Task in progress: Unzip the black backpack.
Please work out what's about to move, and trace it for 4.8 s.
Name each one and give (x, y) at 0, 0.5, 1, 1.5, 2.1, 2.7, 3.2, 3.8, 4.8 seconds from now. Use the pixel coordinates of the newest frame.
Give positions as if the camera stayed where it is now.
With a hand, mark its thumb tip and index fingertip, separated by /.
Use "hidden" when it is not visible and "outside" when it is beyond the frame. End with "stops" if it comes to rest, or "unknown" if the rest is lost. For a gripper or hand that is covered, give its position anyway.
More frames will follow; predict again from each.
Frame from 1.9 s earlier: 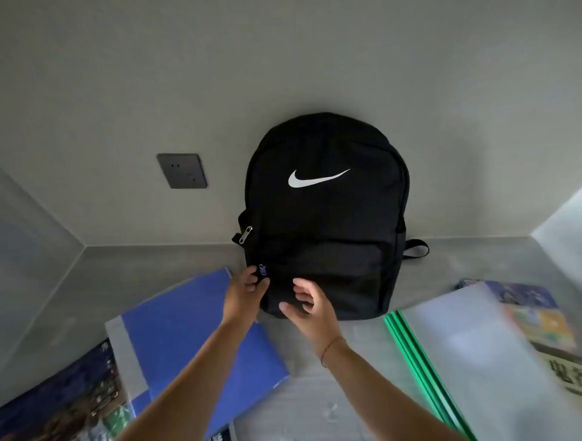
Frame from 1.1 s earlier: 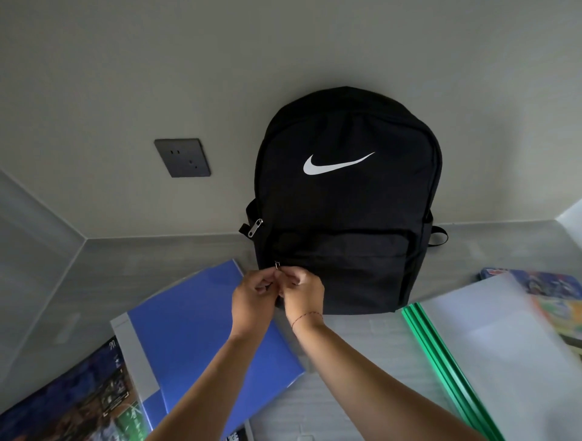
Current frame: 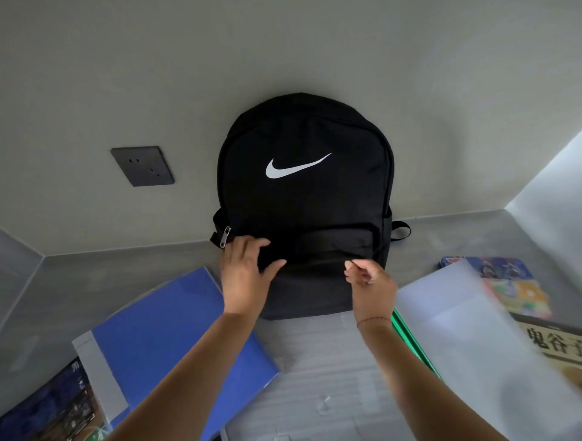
black Nike backpack: (306, 207) (302, 209) (304, 208) (307, 211) (309, 209) (301, 218) (302, 219) (306, 222) (324, 223)
left hand: (280, 259)/(264, 243) (303, 251)/(300, 247) (221, 231)/(212, 232) (216, 239)/(220, 238) (239, 235)/(231, 224) (252, 178)/(241, 168) (244, 173)/(241, 172) (306, 138)/(294, 105) (360, 138)/(351, 136)
right hand: (349, 262)/(347, 261) (379, 254)/(374, 256) (349, 247)/(364, 237) (232, 251)/(222, 226) (222, 224)/(227, 225) (237, 160)/(240, 161) (275, 121)/(280, 127) (355, 105)/(359, 114) (408, 173)/(403, 188)

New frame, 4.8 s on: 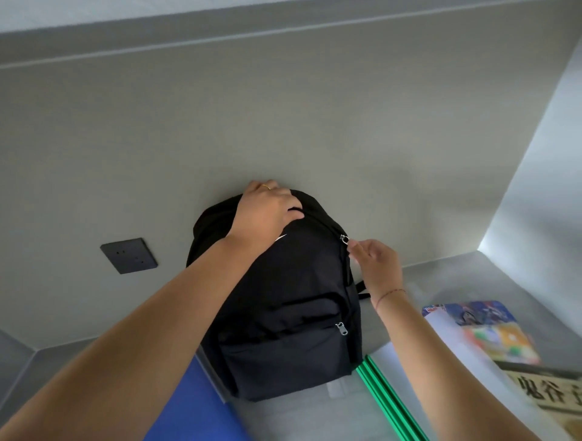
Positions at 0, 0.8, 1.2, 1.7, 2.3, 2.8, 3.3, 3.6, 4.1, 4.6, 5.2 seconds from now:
black Nike backpack: (280, 293) (271, 292) (263, 296) (272, 299) (236, 316) (257, 366) (269, 389) (270, 385) (298, 390) (304, 394) (309, 410)
left hand: (298, 218)/(292, 216) (241, 205)/(240, 200) (227, 216)/(229, 214) (244, 212)/(241, 216) (171, 233)/(171, 250) (164, 387)/(164, 398) outside (174, 362)/(159, 364) outside (219, 432)/outside outside
right hand: (350, 239)/(349, 252) (334, 256)/(345, 239) (291, 221)/(293, 211) (318, 352)/(351, 356) (294, 401)/(296, 406) (347, 344)/(358, 340) (330, 386)/(344, 394) (320, 418)/(332, 407) (362, 351)/(375, 333) (371, 421)/(384, 387) outside

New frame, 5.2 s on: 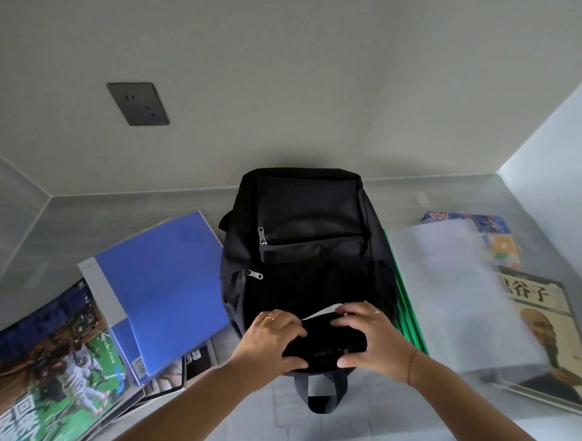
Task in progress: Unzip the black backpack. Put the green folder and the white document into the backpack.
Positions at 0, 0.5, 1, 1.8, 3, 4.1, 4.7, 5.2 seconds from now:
black Nike backpack: (309, 268) (311, 269) (309, 260) (300, 248) stops
translucent white folders with green spines: (457, 296) (457, 296) (457, 296) (457, 296) (475, 325) (525, 282) (534, 284) (481, 300)
left hand: (310, 369)/(307, 338) (272, 274)/(267, 266) (251, 197)/(242, 222) (278, 189)/(269, 186) (442, 340)/(418, 332) (475, 274)/(448, 257) (470, 281)/(446, 265) (434, 243)/(413, 247)
right hand: (337, 360)/(326, 319) (369, 234)/(369, 238) (371, 233)/(372, 237) (430, 232)/(436, 229) (523, 362)/(508, 340) (555, 300)/(548, 287) (556, 315)/(563, 294) (522, 310)/(507, 302)

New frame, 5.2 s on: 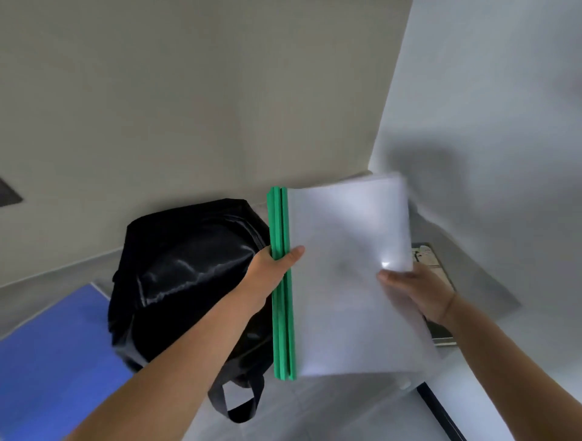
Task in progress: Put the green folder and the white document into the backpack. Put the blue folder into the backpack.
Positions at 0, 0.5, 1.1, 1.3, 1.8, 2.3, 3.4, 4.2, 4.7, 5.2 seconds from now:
black Nike backpack: (189, 286) (189, 286) (198, 291) (197, 289) (194, 291) (206, 283) (211, 301) (205, 284) stops
translucent white folders with green spines: (344, 280) (276, 372) (252, 388) (235, 386) (242, 376) (228, 354) (223, 314) (164, 335) stops
blue plastic folders: (59, 364) (59, 364) (59, 364) (59, 364) (59, 364) (59, 364) (59, 364) (59, 364) (72, 382) (70, 384)
left hand: (303, 244)/(294, 252) (178, 326)/(175, 277) (196, 285)/(193, 280) (194, 272)/(186, 278) (191, 269)/(183, 280) (197, 276)/(192, 280) (203, 283)/(196, 285) (18, 389)/(1, 385) outside (11, 399)/(2, 404)
right hand: (376, 277)/(374, 274) (304, 356)/(301, 350) (290, 382)/(286, 376) (266, 368)/(267, 370) (272, 333)/(272, 349) (269, 314)/(290, 327) (249, 319)/(253, 314) (88, 351)/(87, 329) (91, 347)/(106, 316) (93, 340)/(96, 329)

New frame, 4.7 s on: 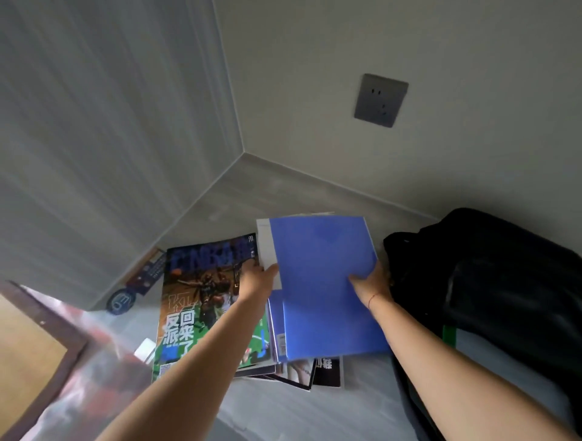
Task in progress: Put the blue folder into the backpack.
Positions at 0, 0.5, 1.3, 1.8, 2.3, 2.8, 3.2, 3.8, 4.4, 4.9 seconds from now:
black Nike backpack: (496, 314) (496, 314) (496, 314) (496, 314) (496, 314) (496, 314) (489, 339) (514, 325) (528, 330) (531, 336)
blue plastic folders: (323, 286) (321, 285) (313, 216) (320, 225) (531, 404) outside outside outside outside outside
left hand: (277, 265)/(267, 267) (299, 268)/(287, 264) (271, 230)/(263, 207) (285, 234)/(274, 218) (469, 349)/(448, 346) (467, 347)/(490, 310) (456, 314)/(467, 313) (511, 311)/(495, 304) (503, 317)/(493, 308) (504, 324)/(494, 314)
right hand: (349, 275)/(365, 257) (354, 271)/(355, 261) (354, 241)/(350, 216) (356, 245)/(355, 233) outside/(562, 391) outside outside outside outside outside

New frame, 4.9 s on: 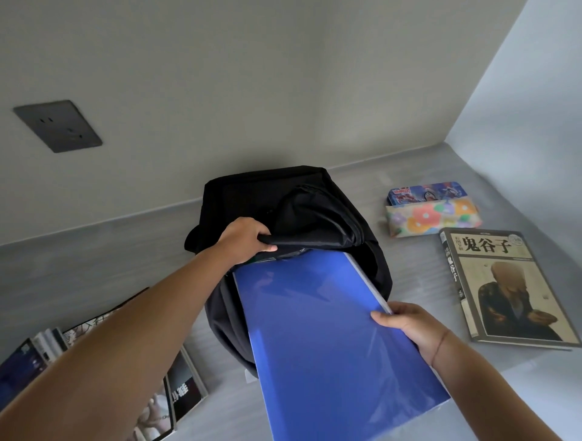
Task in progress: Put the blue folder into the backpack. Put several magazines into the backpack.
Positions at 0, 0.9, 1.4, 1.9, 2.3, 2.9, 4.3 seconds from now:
black Nike backpack: (291, 244) (290, 248) (287, 250) (285, 250) (296, 259) (289, 259) (179, 300)
blue plastic folders: (326, 341) (321, 347) (325, 345) (315, 338) (297, 291) (295, 282) (256, 302)
left hand: (276, 247)/(271, 244) (258, 250)/(266, 245) (236, 259)/(249, 243) (276, 249)/(270, 242) (279, 245)/(275, 239) (279, 246)/(277, 243) outside
right hand: (370, 315)/(367, 319) (362, 317)/(362, 319) (366, 320)/(363, 323) (378, 363)/(372, 364) (341, 299)/(343, 297) (337, 294)/(347, 289) (95, 416)/(109, 387)

